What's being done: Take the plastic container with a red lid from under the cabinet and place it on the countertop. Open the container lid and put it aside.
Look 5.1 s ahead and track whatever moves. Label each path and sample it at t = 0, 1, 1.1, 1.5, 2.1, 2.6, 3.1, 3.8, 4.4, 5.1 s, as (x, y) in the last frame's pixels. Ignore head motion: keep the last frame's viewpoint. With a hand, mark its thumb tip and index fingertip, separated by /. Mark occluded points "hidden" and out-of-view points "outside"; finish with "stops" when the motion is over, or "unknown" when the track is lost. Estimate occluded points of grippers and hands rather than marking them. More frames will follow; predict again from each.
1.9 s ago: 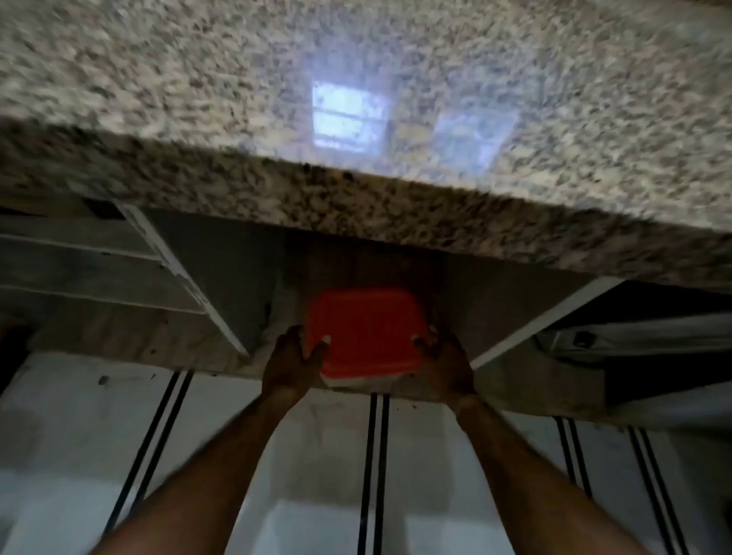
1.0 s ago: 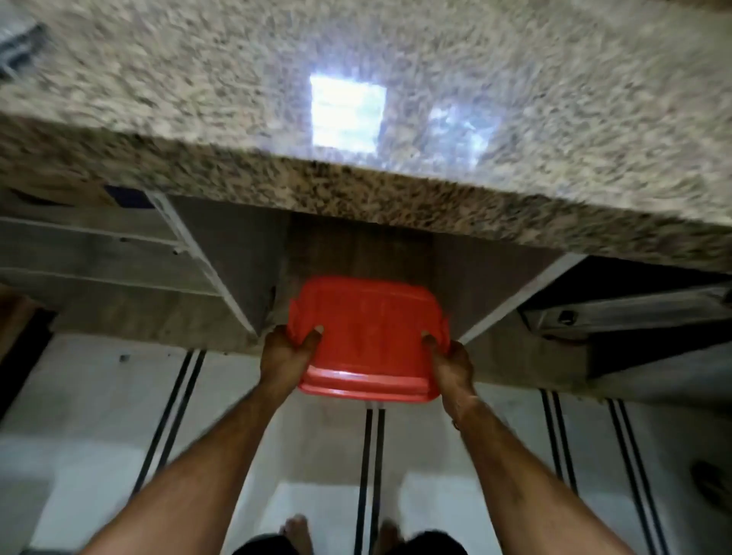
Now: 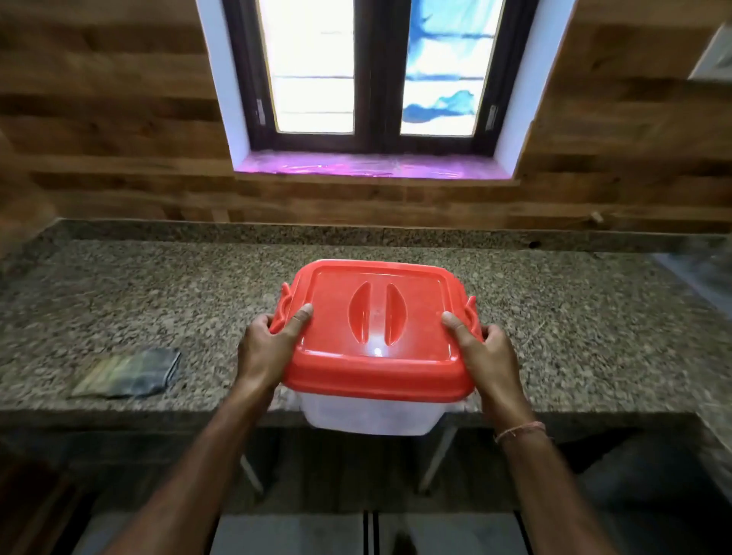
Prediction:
clear plastic container with red handles: (373, 410) (363, 266) stops
red plastic lid: (376, 324) (372, 266) (372, 266) (372, 266) (368, 256) (362, 229) (482, 233) (473, 323) (482, 316) (453, 271)
left hand: (309, 303)/(296, 319) (295, 242)/(313, 272) (293, 250)/(307, 270) (320, 237)/(309, 240) (321, 234)/(304, 236) (314, 214)/(294, 212) (417, 213)/(394, 216) (438, 247)/(421, 237) (449, 244)/(424, 233) (207, 194)/(184, 181)
right hand: (445, 311)/(462, 325) (424, 232)/(423, 245) (422, 231)/(421, 245) (432, 232)/(426, 260) (413, 227)/(417, 236) (409, 208)/(429, 203) (533, 232)/(542, 225) (510, 321)/(519, 317) (506, 300)/(518, 291) (267, 160)/(274, 153)

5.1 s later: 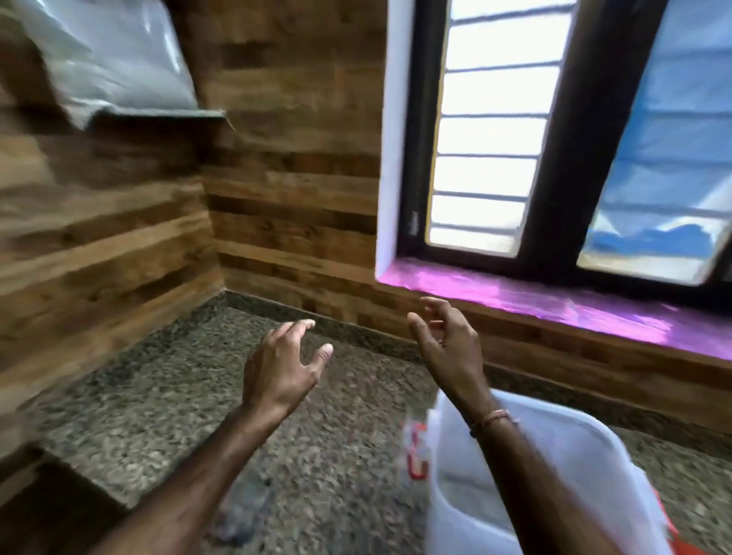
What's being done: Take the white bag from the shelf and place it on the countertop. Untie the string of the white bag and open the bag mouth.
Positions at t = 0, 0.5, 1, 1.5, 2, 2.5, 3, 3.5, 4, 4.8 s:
white woven bag: (114, 57) (114, 57) (114, 57) (104, 64) (118, 34) (276, 239) (309, 408) (334, 438) (335, 420) (347, 425)
left hand: (331, 343)/(312, 319) (132, 142)/(111, 120) outside outside outside (216, 162)/(191, 178) (265, 371)/(234, 381) (279, 427)/(258, 438) (266, 401)/(252, 413) (266, 459)/(250, 473)
right hand: (409, 315)/(418, 302) (211, 132)/(222, 123) (118, 14)/outside outside outside (299, 173)/(303, 172) (335, 346)/(339, 341) (365, 379)/(359, 374) (249, 454)/(258, 436) (262, 424)/(266, 448)

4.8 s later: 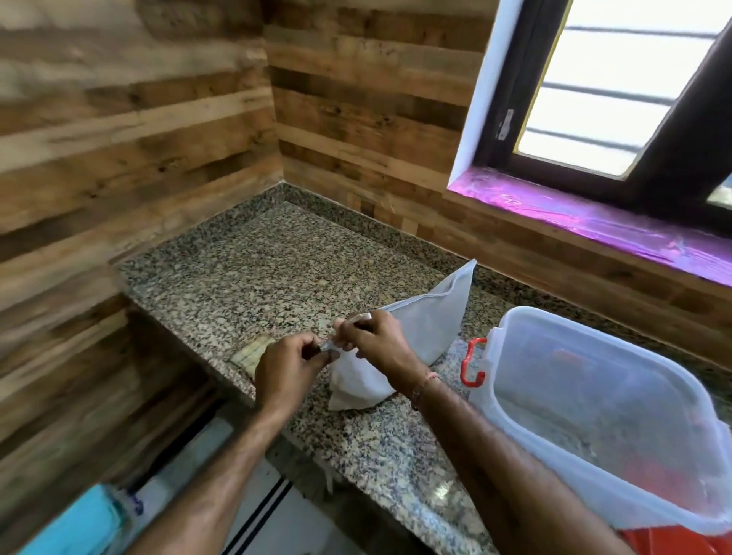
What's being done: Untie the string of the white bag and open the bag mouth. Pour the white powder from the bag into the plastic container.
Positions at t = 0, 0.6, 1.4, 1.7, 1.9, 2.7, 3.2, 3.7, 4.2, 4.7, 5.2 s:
white woven bag: (409, 338) (399, 346) (402, 343) (402, 340) (400, 339) (401, 351) (400, 354) (399, 360) (396, 332) (507, 251) (646, 274)
left hand: (339, 352)/(324, 361) (330, 359)/(318, 363) (333, 359)/(315, 361) (331, 332)/(325, 354) (312, 333)/(338, 370) (339, 366)/(337, 353) (340, 344)/(353, 372) (358, 365)/(363, 380) (351, 359)/(364, 366) (442, 311)/(460, 293) (618, 353)/(573, 304)
right hand: (338, 320)/(340, 342) (456, 256)/(466, 271) (485, 257)/(497, 257) (482, 247)/(485, 257) (432, 243)/(461, 257) (464, 276)/(460, 274) (461, 286)/(476, 291) (429, 309)/(454, 311) (427, 262)/(446, 272) (601, 167)/(589, 188) outside

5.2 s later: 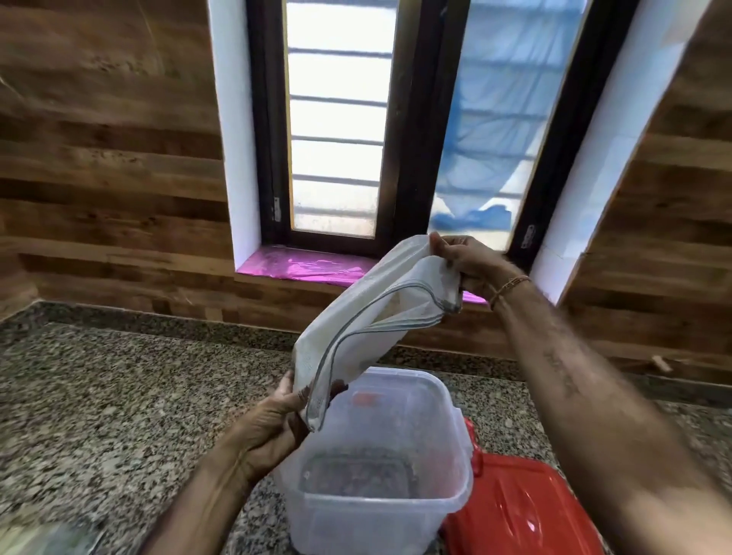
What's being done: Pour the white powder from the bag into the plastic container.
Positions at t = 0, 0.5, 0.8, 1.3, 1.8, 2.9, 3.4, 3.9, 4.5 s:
white woven bag: (372, 315) (380, 321) (381, 320) (374, 320) (380, 356) (368, 383) (368, 392) (367, 401) (369, 414)
left hand: (328, 397)/(323, 357) (288, 343)/(343, 356) (310, 344)/(344, 355) (316, 340)/(334, 334) (322, 364)/(329, 351) (320, 392)/(303, 340) (318, 372)/(314, 357) (317, 381)/(309, 374) (311, 379)/(298, 362)
right hand: (427, 237)/(422, 255) (435, 238)/(424, 256) (437, 233)/(425, 250) (451, 240)/(433, 255) (457, 299)/(448, 302) (452, 343)/(431, 340) (450, 337)/(422, 345) (441, 344)/(427, 348) (441, 358)/(439, 351)

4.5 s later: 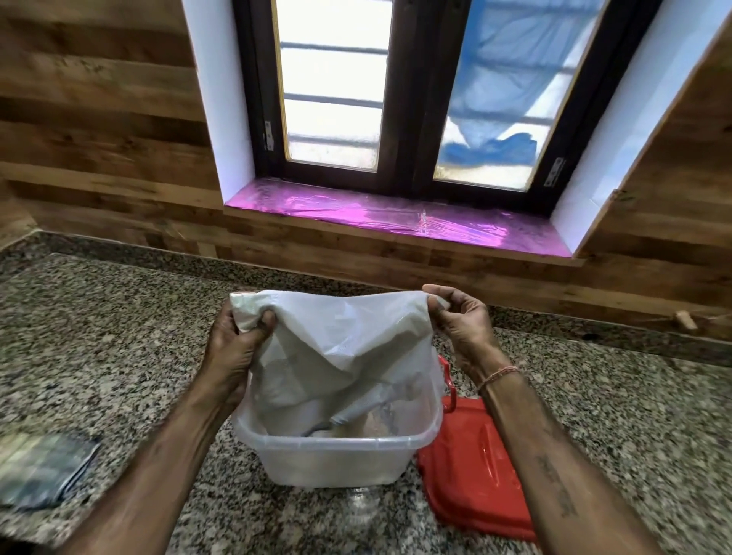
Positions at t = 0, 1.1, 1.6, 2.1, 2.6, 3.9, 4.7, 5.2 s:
white woven bag: (340, 355) (330, 350) (333, 349) (329, 349) (335, 352) (346, 356) (337, 341) (334, 335)
left hand: (276, 315)/(267, 297) (273, 299)/(256, 292) (286, 308)/(231, 273) (252, 275)/(265, 285) (263, 269)/(236, 236) (350, 294)/(350, 292) (345, 273)/(332, 281) (330, 276)/(329, 282)
right hand: (424, 300)/(425, 294) (385, 313)/(390, 290) (355, 287)/(366, 296) (374, 294)/(382, 309) (366, 296)/(380, 305) (417, 275)/(419, 259) (393, 290)/(397, 277) (406, 262)/(416, 269)

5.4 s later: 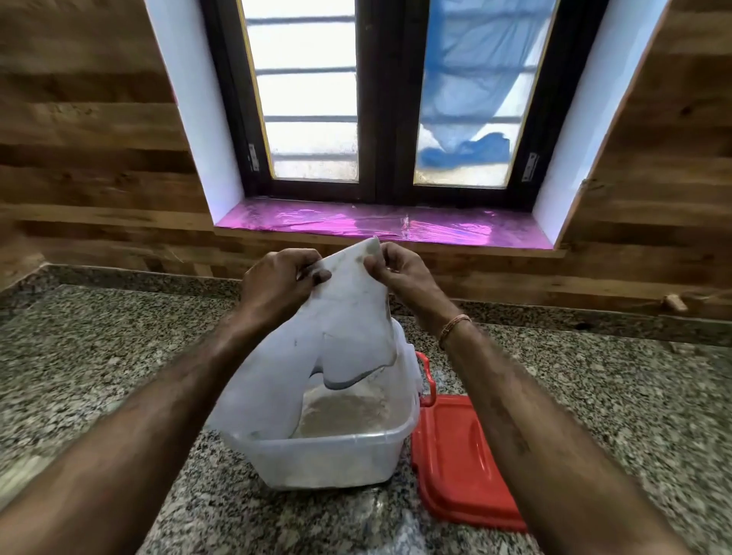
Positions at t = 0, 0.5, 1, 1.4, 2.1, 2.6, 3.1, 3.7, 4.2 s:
white woven bag: (315, 341) (318, 343) (309, 341) (316, 338) (309, 331) (310, 333) (308, 331) (308, 325) (336, 331)
left hand: (329, 270)/(313, 280) (332, 279)/(322, 287) (316, 272)/(306, 280) (318, 271)/(312, 281) (318, 255)/(309, 271) (326, 253)/(310, 273) (279, 278)/(269, 270) (220, 281)/(216, 281) (254, 322)/(247, 307)
right hand: (365, 259)/(366, 258) (369, 254)/(362, 243) (363, 298)/(362, 287) (375, 307)/(386, 313) (378, 328)/(385, 325) (383, 313)/(379, 314) (389, 300)/(385, 306) (387, 302)/(386, 289) (413, 296)/(412, 285)

